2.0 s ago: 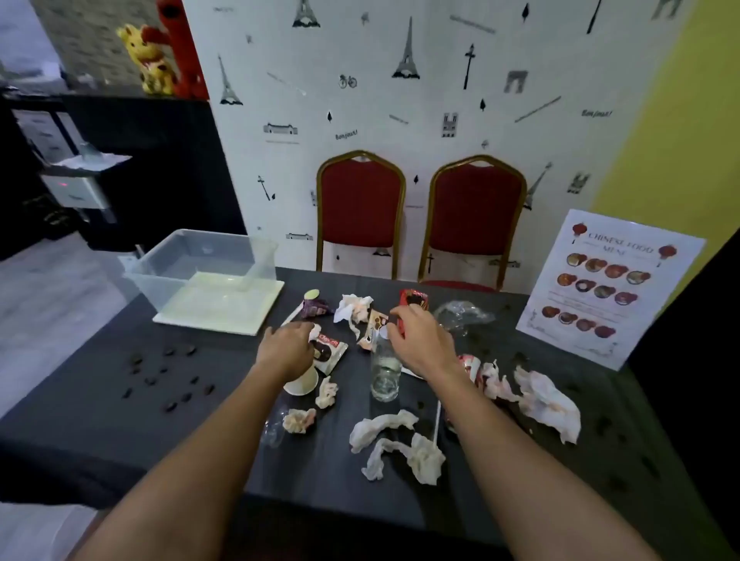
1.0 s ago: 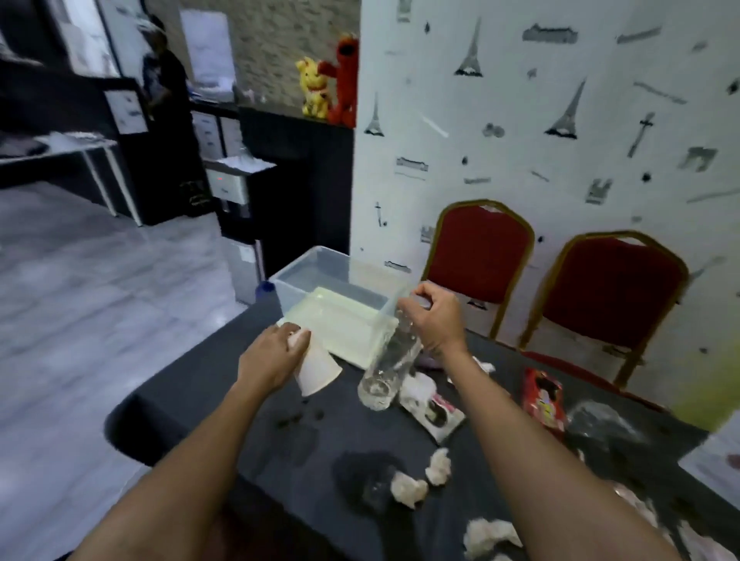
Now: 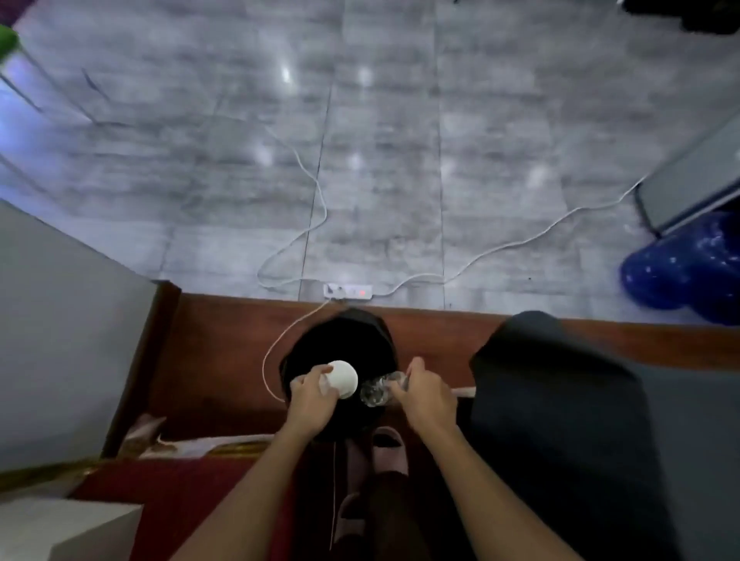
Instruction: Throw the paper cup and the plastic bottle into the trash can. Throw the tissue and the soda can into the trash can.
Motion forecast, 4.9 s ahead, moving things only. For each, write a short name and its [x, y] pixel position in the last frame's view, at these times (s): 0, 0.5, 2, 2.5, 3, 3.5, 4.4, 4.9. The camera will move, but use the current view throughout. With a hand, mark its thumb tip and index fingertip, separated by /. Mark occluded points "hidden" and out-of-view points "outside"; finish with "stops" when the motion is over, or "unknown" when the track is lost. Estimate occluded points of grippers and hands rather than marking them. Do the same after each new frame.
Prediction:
white paper cup: [339, 379] [338, 398] hidden hidden hidden hidden [339, 380] [339, 380]
clear plastic bottle: [382, 390] [371, 403] hidden hidden hidden hidden hidden [356, 368]
bunch of twisted white tissues: hidden hidden hidden hidden hidden outside outside [335, 455]
left hand: [330, 391]/[330, 370] [342, 414]/[332, 395] unknown
right hand: [389, 374]/[410, 372] [385, 404]/[386, 389] unknown

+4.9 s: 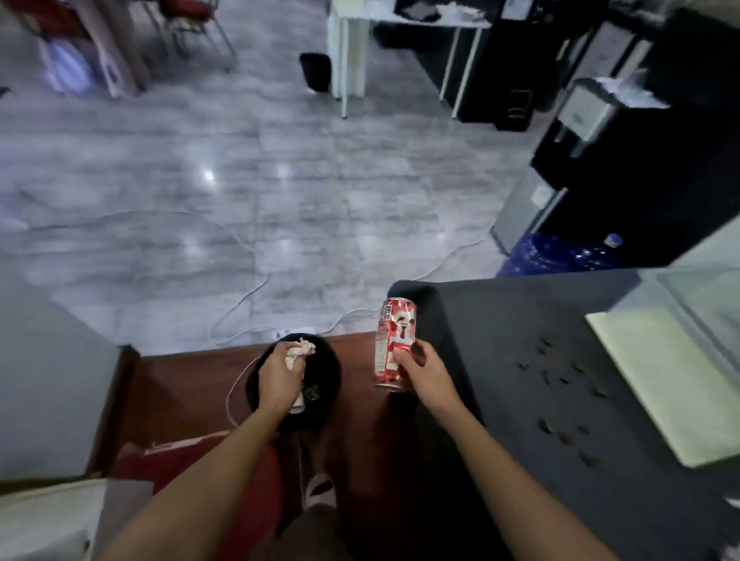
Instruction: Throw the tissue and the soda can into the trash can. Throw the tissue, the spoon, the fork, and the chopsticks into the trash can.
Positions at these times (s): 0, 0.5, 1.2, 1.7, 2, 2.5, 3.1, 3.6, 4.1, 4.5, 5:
red and white soda can: [394, 344] [326, 354] [304, 383] hidden hidden hidden hidden hidden hidden hidden hidden
bunch of twisted white tissues: [298, 352] [271, 368] [288, 375] hidden hidden hidden hidden hidden hidden hidden hidden
left hand: [301, 361]/[301, 352] [277, 362]/[274, 365] [285, 384]/[281, 384] [325, 308]/[325, 293] [449, 311]/[456, 291] [675, 544]/[699, 525] outside outside outside outside outside
right hand: [392, 355]/[401, 343] [321, 357]/[334, 355] [315, 378]/[326, 379] [353, 301]/[363, 281] [481, 341]/[500, 315] outside outside outside outside outside outside

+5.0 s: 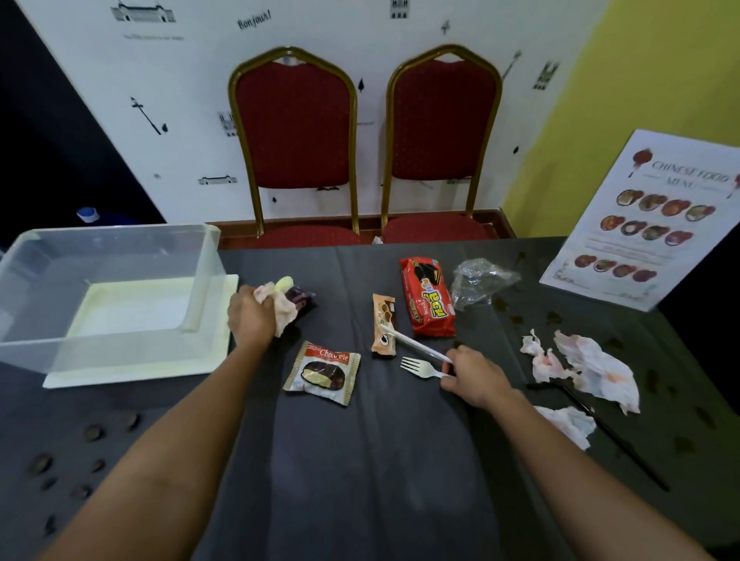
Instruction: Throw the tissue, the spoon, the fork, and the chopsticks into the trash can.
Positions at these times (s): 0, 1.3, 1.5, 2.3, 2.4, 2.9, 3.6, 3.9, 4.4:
crumpled stained tissue: [279, 308] [268, 318] [262, 308] outside outside outside outside outside outside
pale plastic spoon: [280, 289] [265, 289] [254, 277] [85, 540] outside outside outside outside hidden
white plastic fork: [428, 370] [469, 277] [466, 273] [115, 433] outside outside outside outside hidden
white wrapped chopsticks: [423, 348] [466, 264] [461, 254] [60, 479] outside outside outside outside outside
clear plastic wrapper: [481, 281] [494, 274] [490, 272] [136, 500] outside outside outside outside hidden
left hand: [264, 294]/[255, 296] [270, 294]/[254, 296] [262, 282]/[244, 285] [109, 555]/outside outside outside outside outside outside
right hand: [440, 377]/[445, 373] [454, 280]/[458, 292] [449, 283]/[457, 290] [92, 473]/[144, 497] outside outside outside outside outside

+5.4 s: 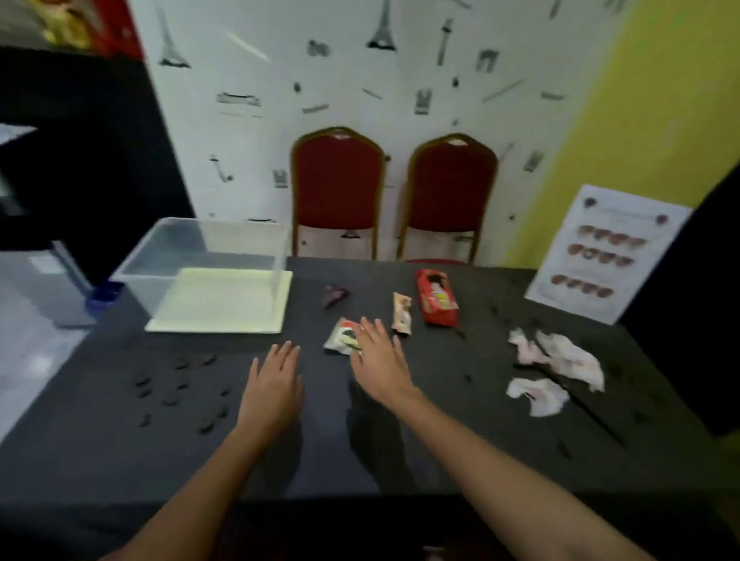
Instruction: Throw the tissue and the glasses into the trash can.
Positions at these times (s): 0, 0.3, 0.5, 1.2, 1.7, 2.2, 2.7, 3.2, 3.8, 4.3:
flat white tissue: [538, 396] [538, 396] [538, 396] [531, 360] hidden hidden hidden hidden hidden hidden
small pink-stained tissue: [526, 348] [526, 348] [526, 348] [526, 348] [530, 351] [514, 337] [471, 367] [287, 412] hidden hidden
large stained tissue: [571, 360] [571, 360] [571, 360] [571, 360] [558, 359] [588, 329] [482, 352] [307, 398] outside outside
black bent straw: [584, 406] [588, 387] [590, 376] [615, 342] [570, 329] [624, 281] [519, 299] [334, 359] outside outside
left hand: [297, 376]/[294, 345] [458, 378]/[459, 351] [533, 397]/[535, 382] [534, 359]/[534, 351] [527, 355]/[525, 346] [512, 334]/[508, 326] [472, 347]/[482, 349] [297, 403]/[304, 397] outside outside
right hand: [354, 349]/[356, 321] [531, 357]/[528, 339] [595, 380]/[588, 385] [615, 374]/[619, 377] [575, 365]/[578, 361] [601, 322]/[595, 325] [479, 340]/[491, 342] [321, 391]/[338, 395] outside outside

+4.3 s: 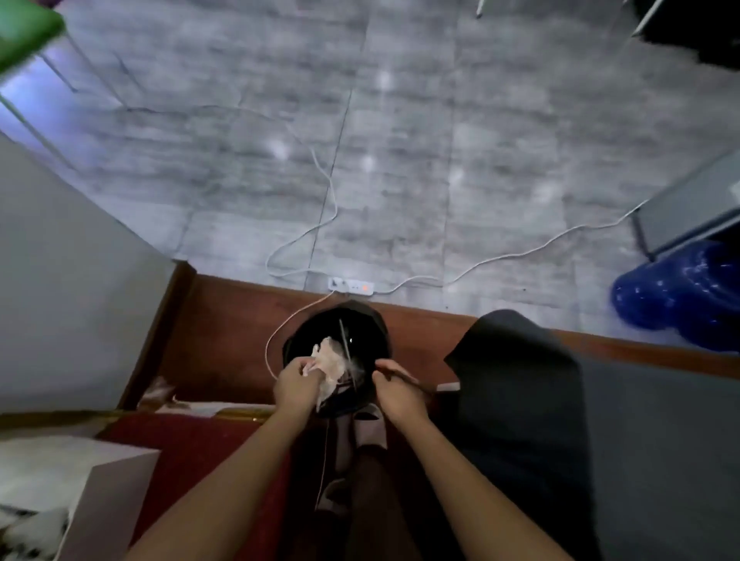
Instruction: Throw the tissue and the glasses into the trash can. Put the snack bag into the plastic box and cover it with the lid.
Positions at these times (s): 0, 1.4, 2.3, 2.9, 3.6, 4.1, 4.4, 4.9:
large stained tissue: [326, 367] hidden hidden hidden hidden hidden outside outside
left hand: [321, 372]/[321, 367] outside outside outside outside outside outside outside
right hand: [377, 371]/[372, 363] outside outside unknown

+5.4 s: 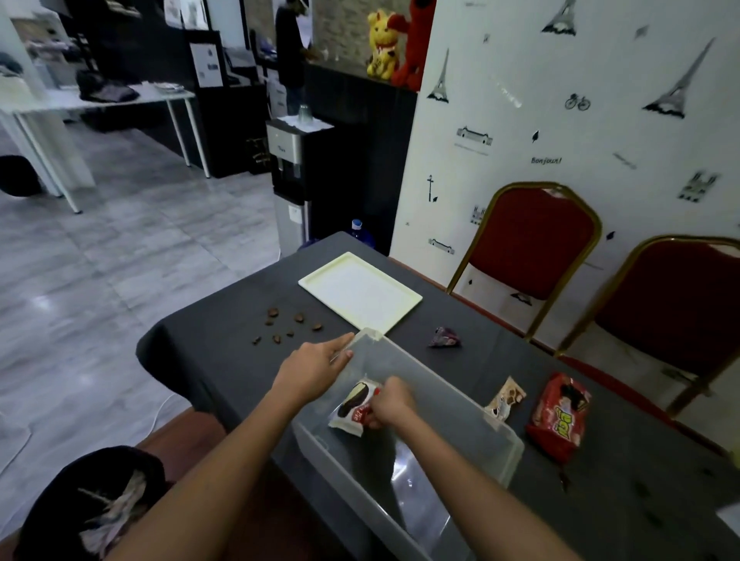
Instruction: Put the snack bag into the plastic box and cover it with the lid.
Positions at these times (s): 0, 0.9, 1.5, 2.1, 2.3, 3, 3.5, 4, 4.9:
tan snack bar packet: [505, 400] [505, 400] [494, 413] [482, 330] [416, 361] [377, 453] [385, 443] stops
small purple snack packet: [444, 338] [444, 338] [444, 338] [444, 338] [444, 338] [444, 338] [443, 339] [435, 352] [428, 452]
left hand: [350, 349]/[354, 330] [350, 349]/[349, 342] [348, 349]/[345, 345] [349, 348]/[345, 347] [350, 349]/[347, 349] [350, 349]/[346, 345] [349, 350]/[344, 345] [347, 349]/[337, 353] [347, 349]/[335, 362]
right hand: [373, 408]/[374, 409] [360, 452]/[343, 409] [490, 392]/[501, 396] [478, 325]/[480, 332] [415, 363]/[416, 363] [375, 451]/[379, 442] [441, 316]/[439, 332] [441, 344]/[445, 338] [431, 416]/[438, 429]

